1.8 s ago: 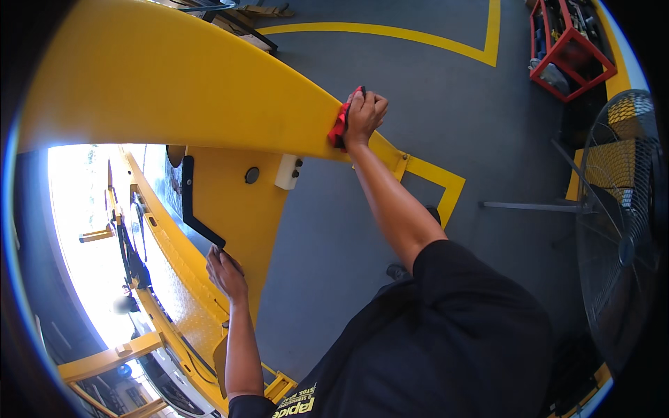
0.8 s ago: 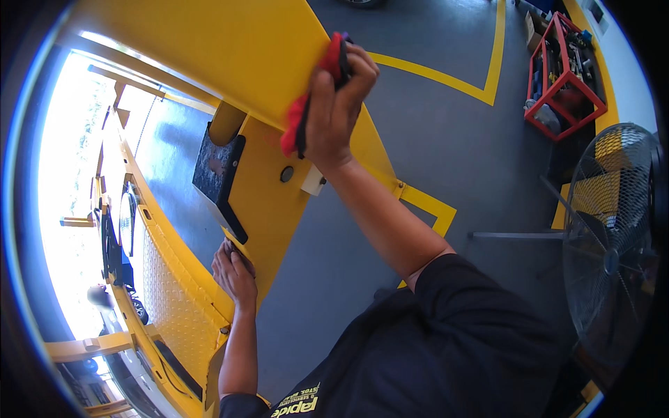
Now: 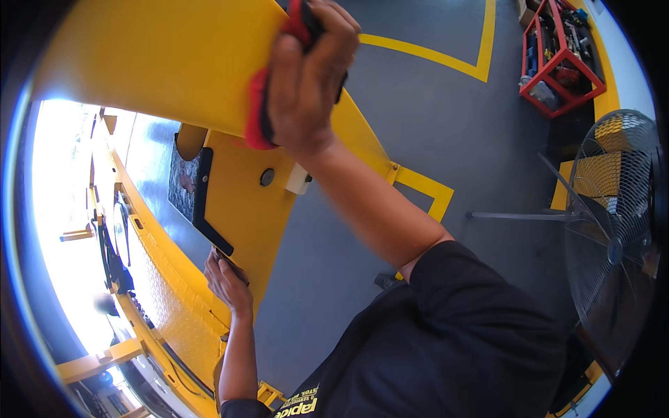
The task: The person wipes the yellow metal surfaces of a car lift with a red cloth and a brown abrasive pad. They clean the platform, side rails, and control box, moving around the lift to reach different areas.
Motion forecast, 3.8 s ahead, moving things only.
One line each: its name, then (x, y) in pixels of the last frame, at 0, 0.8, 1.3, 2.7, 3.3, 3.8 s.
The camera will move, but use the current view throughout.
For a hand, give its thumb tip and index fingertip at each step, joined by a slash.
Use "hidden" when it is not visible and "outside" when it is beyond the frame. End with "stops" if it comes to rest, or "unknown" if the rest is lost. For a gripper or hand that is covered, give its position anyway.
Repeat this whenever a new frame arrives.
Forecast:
red and black cloth: (280, 75) (404, 145) (362, 135) (304, 92) (240, 75) hidden
left hand: (220, 261)/(214, 249) (216, 249)/(216, 238) (223, 247)/(216, 235) (225, 246)/(216, 234) (239, 236)/(225, 228) (235, 234)/(222, 224)
right hand: (285, 45)/(303, 18) (398, 123)/(395, 127) (370, 119)/(368, 118) (318, 33)/(323, 27) (208, 85)/outside unknown

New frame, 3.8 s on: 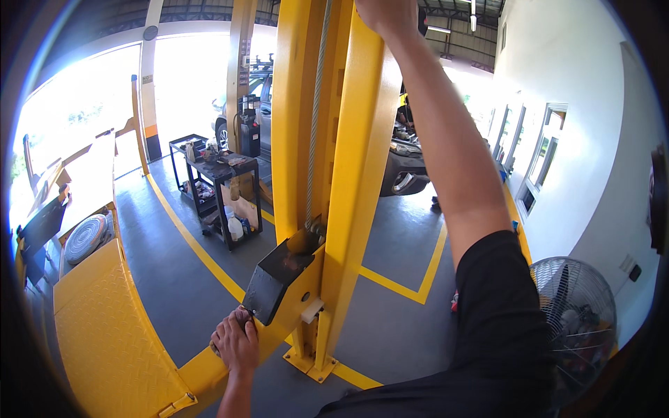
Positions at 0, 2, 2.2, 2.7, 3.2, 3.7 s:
red and black cloth: hidden (335, 177) (344, 282) (330, 339) (330, 317) (328, 345)
left hand: (247, 326)/(233, 315) (215, 339)/(206, 329) (194, 341)/(187, 340) (142, 353)/(136, 354) (161, 346)/(153, 348) (170, 342)/(159, 344)
right hand: outside (333, 195)/(362, 170) (335, 282)/(355, 266) (328, 335)/(334, 331) (336, 313)/(329, 310) (333, 339)/(324, 339)

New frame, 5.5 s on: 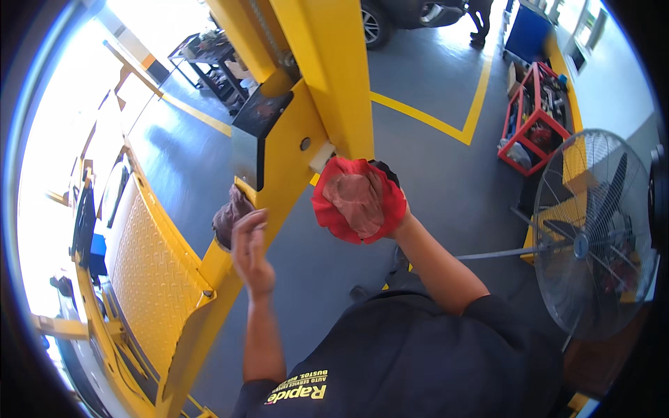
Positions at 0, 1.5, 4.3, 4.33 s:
red and black cloth: (359, 199) (271, 66) hidden hidden
left hand: (247, 230)/(251, 214) (285, 76)/(256, 59) unknown
right hand: (378, 174)/(353, 171) (364, 190)/(361, 181) (413, 198)/(416, 196) (414, 201)/(418, 198)

